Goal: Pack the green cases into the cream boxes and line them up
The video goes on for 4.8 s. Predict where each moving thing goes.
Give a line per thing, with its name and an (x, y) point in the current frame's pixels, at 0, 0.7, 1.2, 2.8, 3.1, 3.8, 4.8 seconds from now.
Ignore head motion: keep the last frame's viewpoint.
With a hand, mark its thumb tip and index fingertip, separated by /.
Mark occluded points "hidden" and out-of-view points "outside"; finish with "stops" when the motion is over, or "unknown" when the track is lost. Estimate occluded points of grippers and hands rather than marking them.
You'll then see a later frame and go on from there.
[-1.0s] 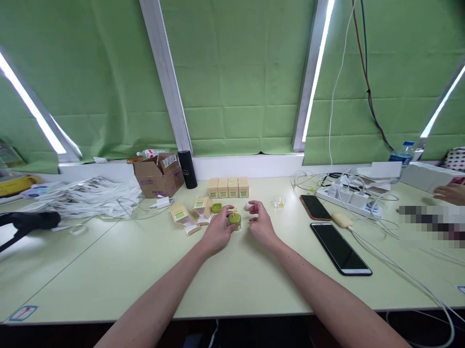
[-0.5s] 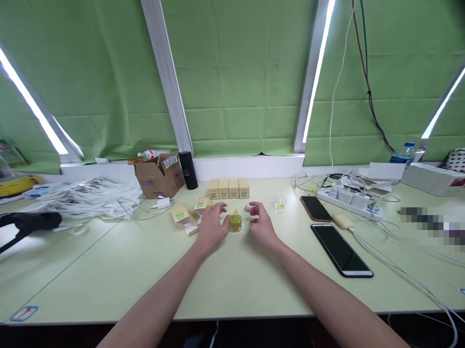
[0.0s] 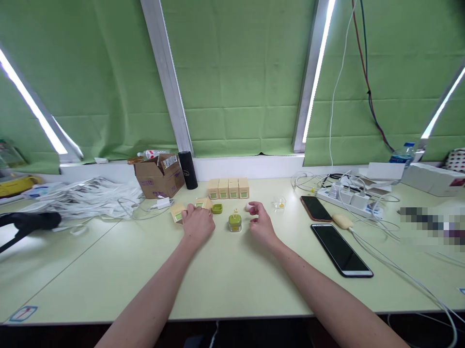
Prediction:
cream box with green label: (203, 206) (221, 193) (234, 194) (245, 196) (245, 195) (246, 193) (244, 216)
cream box with green label: (178, 213) (178, 213) (178, 213) (192, 215) stops
left hand: (209, 215)/(209, 222) (227, 213)/(234, 204) (230, 220)/(240, 217) (198, 223)/(200, 226) (201, 222)/(203, 222) (235, 199)/(232, 192) (235, 213)/(235, 209)
right hand: (253, 228)/(249, 207) (245, 213)/(245, 200) (238, 216)/(230, 203) (251, 206)/(247, 197) (252, 206)/(248, 197) (256, 203)/(251, 197) (251, 216)/(247, 208)

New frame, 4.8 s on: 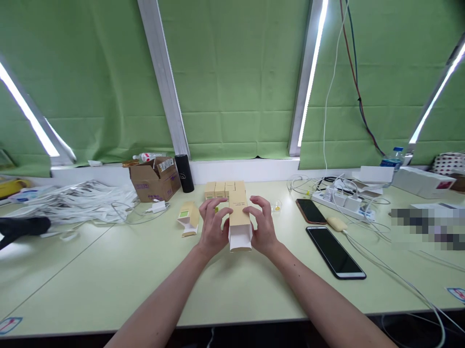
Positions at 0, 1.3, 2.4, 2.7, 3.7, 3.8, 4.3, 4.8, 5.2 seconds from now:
cream box with green label: (239, 219) (233, 203) (237, 211) (237, 211) (236, 207) stops
left hand: (231, 217)/(230, 213) (231, 207)/(224, 196) (236, 214)/(234, 200) (237, 215)/(234, 199) (236, 216)/(232, 201) stops
right hand: (246, 219)/(243, 212) (244, 213)/(241, 201) stops

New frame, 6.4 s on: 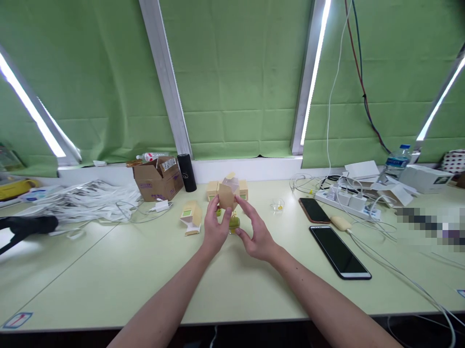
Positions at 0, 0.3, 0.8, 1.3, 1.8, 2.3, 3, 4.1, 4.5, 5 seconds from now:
green case with clear cover: (234, 224) (234, 224) (235, 224) (249, 218) (249, 217) (256, 200) (245, 207) (240, 222) stops
cream box with green label: (227, 193) (220, 196) (223, 203) (234, 220) (233, 220) (236, 221) (241, 227) stops
left hand: (229, 207)/(223, 195) (223, 202)/(215, 195) (225, 208)/(217, 199) (232, 225)/(229, 209) (227, 211)/(230, 210) (231, 212)/(231, 205) (229, 220)/(235, 204) stops
right hand: (238, 229)/(239, 200) (240, 227)/(230, 218) (239, 230)/(237, 213) (253, 223)/(249, 208) (253, 223)/(248, 211) (256, 205)/(260, 194) (248, 215)/(248, 202) (245, 219)/(241, 221) (243, 220)/(241, 223) (243, 216)/(239, 215)

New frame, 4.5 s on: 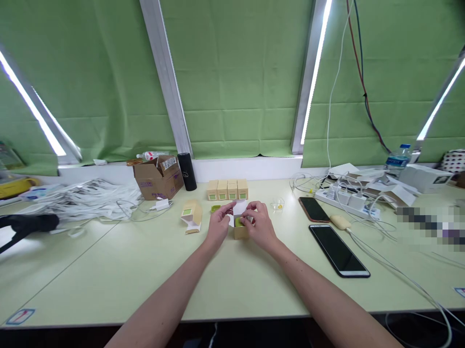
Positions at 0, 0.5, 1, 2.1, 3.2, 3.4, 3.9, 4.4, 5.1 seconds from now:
left hand: (229, 220)/(236, 203) (228, 220)/(236, 204) (229, 218)/(236, 204) (238, 219)/(236, 206) (238, 218)/(233, 210) (237, 218)/(235, 214) (233, 221)/(234, 216) (236, 221)/(236, 223) (235, 226)/(234, 229)
right hand: (243, 219)/(241, 222) (243, 215)/(239, 214) (252, 210)/(252, 205) (246, 215)/(249, 206) (245, 217)/(245, 208) (245, 218)/(244, 211) (246, 218)/(246, 216) (246, 221)/(246, 221) (247, 224)/(248, 227)

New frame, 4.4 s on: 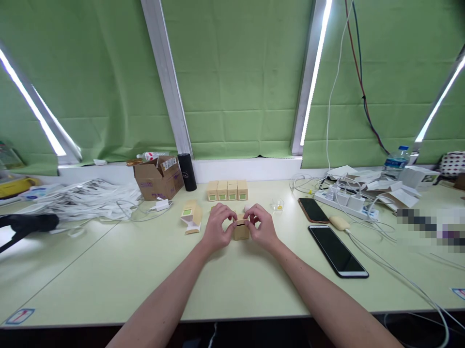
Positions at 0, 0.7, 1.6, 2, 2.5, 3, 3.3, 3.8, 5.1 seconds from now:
cream box with green label: (241, 228) (242, 228) (243, 225) (243, 225) (243, 223) (243, 222) (242, 223) (255, 191) (251, 189)
left hand: (236, 222)/(235, 223) (235, 227)/(234, 230) (230, 214)/(228, 227) (229, 218)/(236, 213) (228, 220)/(232, 225) (225, 217)/(230, 221) (224, 217)/(230, 220) (224, 217)/(230, 220) (228, 218)/(234, 222)
right hand: (246, 221)/(246, 222) (247, 225)/(248, 228) (255, 219)/(251, 210) (251, 228)/(245, 210) (258, 220)/(253, 212) (252, 226)/(246, 209) (247, 230)/(243, 214) (261, 196)/(258, 186) (257, 197)/(253, 192)

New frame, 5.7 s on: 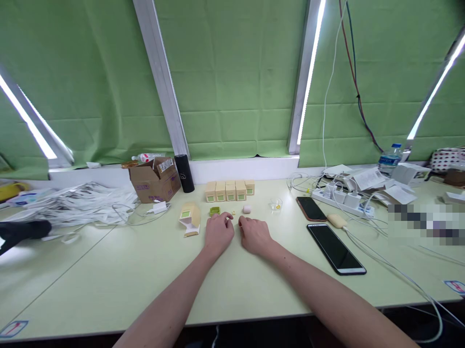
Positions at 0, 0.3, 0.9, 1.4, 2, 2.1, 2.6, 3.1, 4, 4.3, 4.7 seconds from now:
green case shell: (214, 211) (214, 211) (222, 209) (237, 219) (237, 216) (238, 217) (239, 216) (225, 212) (221, 211) (225, 213) (233, 219)
tiny yellow part: (233, 213) (233, 213) (233, 213) (233, 213) (233, 213) (233, 213) (233, 213) (233, 213) (239, 213) (242, 214) (245, 215)
left hand: (227, 222)/(233, 221) (214, 213)/(215, 201) (218, 218)/(224, 201) (238, 226)/(233, 206) (231, 211)/(232, 210) (232, 212)/(236, 215) (237, 223)/(237, 206) (232, 222)/(224, 207) (229, 217)/(218, 205) (232, 221)/(222, 208) (237, 227)/(229, 213)
right hand: (245, 231)/(241, 226) (246, 234)/(241, 227) (245, 227)/(241, 217) (245, 226)/(240, 214) (235, 227)/(240, 212) (237, 226)/(241, 212) (238, 224)/(239, 212) (243, 221)/(239, 214) (241, 227)/(233, 229) (244, 214)/(240, 212) (244, 212)/(245, 212)

